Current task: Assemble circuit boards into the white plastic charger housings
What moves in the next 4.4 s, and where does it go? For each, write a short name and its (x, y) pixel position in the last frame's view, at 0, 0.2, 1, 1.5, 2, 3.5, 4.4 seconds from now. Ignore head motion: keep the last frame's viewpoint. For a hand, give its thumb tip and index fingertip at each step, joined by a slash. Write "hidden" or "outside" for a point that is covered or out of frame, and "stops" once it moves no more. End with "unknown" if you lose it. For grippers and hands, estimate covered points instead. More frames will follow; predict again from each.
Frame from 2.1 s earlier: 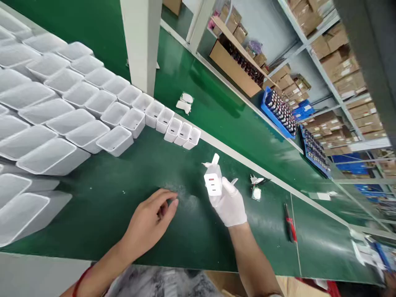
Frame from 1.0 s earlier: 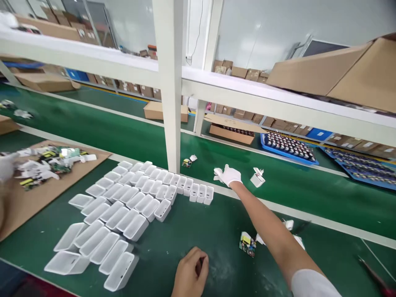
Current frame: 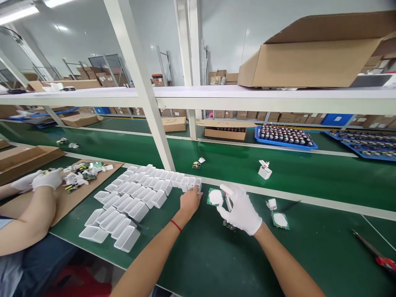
circuit board with plug cap: (215, 197) (215, 202) (191, 223) (205, 240) (202, 239) (205, 242) (206, 239)
white plastic charger housing: (197, 185) (200, 198) (199, 239) (207, 251) (206, 250) (205, 250) (205, 246)
circuit board with plug cap: (197, 164) (197, 164) (197, 164) (197, 164) (197, 164) (197, 164) (266, 175)
left hand: (203, 194)/(199, 189) (197, 206)/(197, 205) (200, 249)/(198, 224) (208, 262)/(210, 235) (207, 262)/(211, 236) (205, 263)/(210, 236) (206, 254)/(209, 229)
right hand: (222, 205)/(220, 187) (221, 209)/(218, 193) (210, 236)/(205, 224) (214, 247)/(214, 245) (212, 246)/(213, 244) (209, 245)/(210, 240) (263, 176)/(274, 170)

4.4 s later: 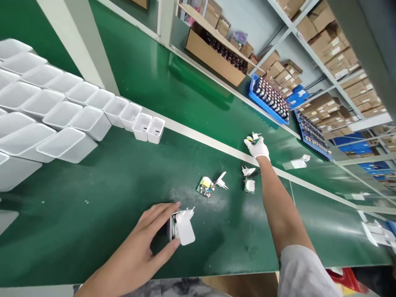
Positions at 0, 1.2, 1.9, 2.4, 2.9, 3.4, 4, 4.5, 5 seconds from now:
circuit board with plug cap: (178, 226) (163, 222) (158, 220) (143, 218) hidden hidden hidden hidden hidden
white plastic charger housing: (173, 227) (155, 236) (140, 243) (122, 239) (140, 208) (139, 203) (159, 197) (205, 147) (234, 132)
circuit board with plug cap: (251, 140) (206, 157) stops
left hand: (172, 235)/(180, 204) (158, 229)/(165, 234) (142, 227)/(155, 204) (129, 233)/(140, 206) (91, 233)/(96, 223) (93, 231)/(98, 220) (95, 229)/(102, 220) (97, 231)/(102, 224) (90, 229)/(99, 225)
right hand: (247, 140)/(259, 137) (168, 243)/(177, 202) (155, 238)/(161, 200) (150, 229)/(130, 221) (163, 214)/(152, 207) (160, 207)/(155, 197) (181, 184)/(172, 173) (213, 146)/(218, 135) (231, 133)/(236, 128)

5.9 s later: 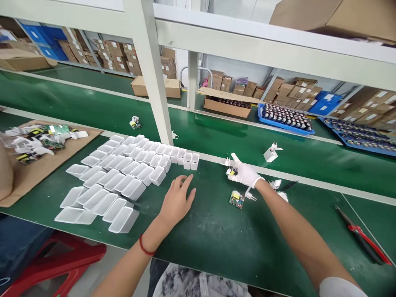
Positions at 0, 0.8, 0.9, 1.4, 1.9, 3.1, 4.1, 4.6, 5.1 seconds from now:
circuit board with plug cap: (232, 172) (208, 198) (204, 202) (198, 205) (199, 204) (199, 204) (200, 208) (201, 209) hidden
white plastic charger housing: (195, 162) (200, 207) (199, 208) (198, 210) (198, 210) (197, 208) (197, 211) (198, 213) (198, 203)
left hand: (192, 188)/(193, 175) (203, 218)/(195, 194) (202, 218)/(194, 194) (202, 218)/(198, 200) (202, 218)/(198, 199) (200, 215)/(198, 198) (193, 204)/(198, 203) (195, 204)/(197, 208) (180, 212)/(184, 213)
right hand: (229, 176)/(233, 153) (212, 208)/(221, 166) (207, 211)/(216, 170) (204, 215)/(208, 178) (206, 215)/(208, 180) (204, 212)/(212, 179) (198, 207)/(195, 202) (206, 207)/(203, 200) (206, 208)/(202, 200)

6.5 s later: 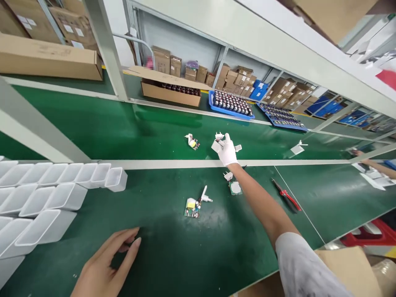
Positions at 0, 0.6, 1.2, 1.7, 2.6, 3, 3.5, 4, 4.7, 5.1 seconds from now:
circuit board with plug cap: (236, 148) (242, 143) (258, 143) (235, 165) (128, 272) (133, 260) (135, 258) (140, 255) (137, 255) (132, 259)
white plastic charger housing: (116, 179) (116, 179) (116, 179) (116, 179) (149, 252) (148, 253) (145, 255) (144, 256) (141, 258) (142, 262)
circuit board with plug cap: (194, 144) (209, 142) (197, 150) (170, 190) stops
left hand: (140, 244)/(142, 231) (212, 150)/(207, 139) (202, 154)/(196, 146) (168, 202)/(162, 180) (150, 266)/(142, 238) (153, 263)/(144, 239) (152, 263)/(144, 239) (151, 262)/(142, 238) (152, 267)/(141, 238) (136, 255)/(149, 242)

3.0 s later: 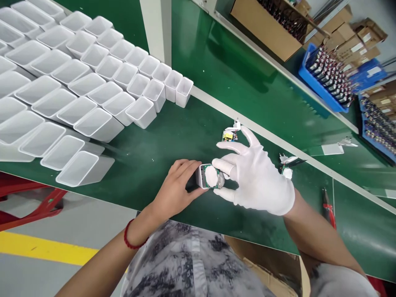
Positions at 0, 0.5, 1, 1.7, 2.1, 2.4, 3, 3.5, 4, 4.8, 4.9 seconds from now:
circuit board with plug cap: (212, 176) (207, 175) (207, 175) (205, 173) (205, 174) (205, 175) (204, 176) (206, 178) (197, 171) hidden hidden
white plastic charger housing: (202, 177) (201, 176) (201, 174) (198, 172) (202, 178) (202, 179) (198, 179) (199, 185) (184, 176) (265, 135) (289, 123)
left hand: (206, 186)/(204, 165) (205, 185)/(204, 165) (203, 184)/(204, 163) (205, 188)/(203, 162) (201, 172)/(209, 170) (201, 172)/(207, 170) (200, 171)/(206, 170) (201, 171)/(206, 168) (174, 179)/(179, 176) (175, 181)/(180, 178) (176, 181)/(180, 179)
right hand: (217, 187)/(216, 176) (212, 181)/(215, 182) (211, 182)/(209, 181) (209, 180)/(206, 166) (204, 176)/(199, 169) (211, 174)/(201, 167) (213, 175)/(206, 166) (203, 185)/(208, 163) (202, 180)/(199, 173) (253, 142)/(248, 134) (274, 130)/(266, 123)

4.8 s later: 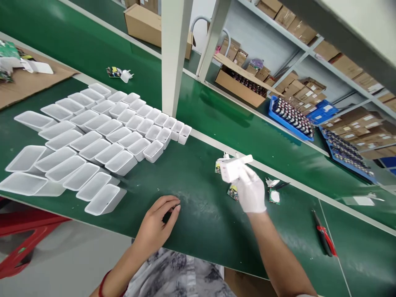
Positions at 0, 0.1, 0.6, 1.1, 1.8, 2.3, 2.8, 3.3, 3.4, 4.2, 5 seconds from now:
white plastic charger housing: (230, 171) (242, 164) (253, 140) (270, 166) stops
circuit board with plug cap: (220, 166) (220, 166) (220, 166) (220, 166) (226, 167) (221, 187) (206, 195) (201, 197) (199, 197) (193, 197) (191, 195)
white plastic charger housing: (105, 200) (105, 200) (105, 200) (105, 200) (108, 206) (179, 207) (185, 201) (191, 198) stops
left hand: (178, 207)/(181, 206) (179, 207)/(182, 206) (180, 205)/(182, 205) (173, 210)/(178, 203) (114, 212)/(113, 212) (181, 220)/(181, 190) (181, 222)/(174, 181) (192, 206)/(190, 178) (192, 209)/(190, 183) (192, 209)/(193, 188) (190, 208)/(192, 189)
right hand: (236, 171)/(233, 165) (249, 162)/(244, 156) (254, 138)/(255, 137) (227, 167)/(227, 154) (224, 165)/(221, 152) (233, 184)/(223, 166) (212, 207)/(240, 160) (207, 211)/(232, 162) (204, 212)/(228, 163) (200, 212)/(215, 171) (197, 212)/(211, 176)

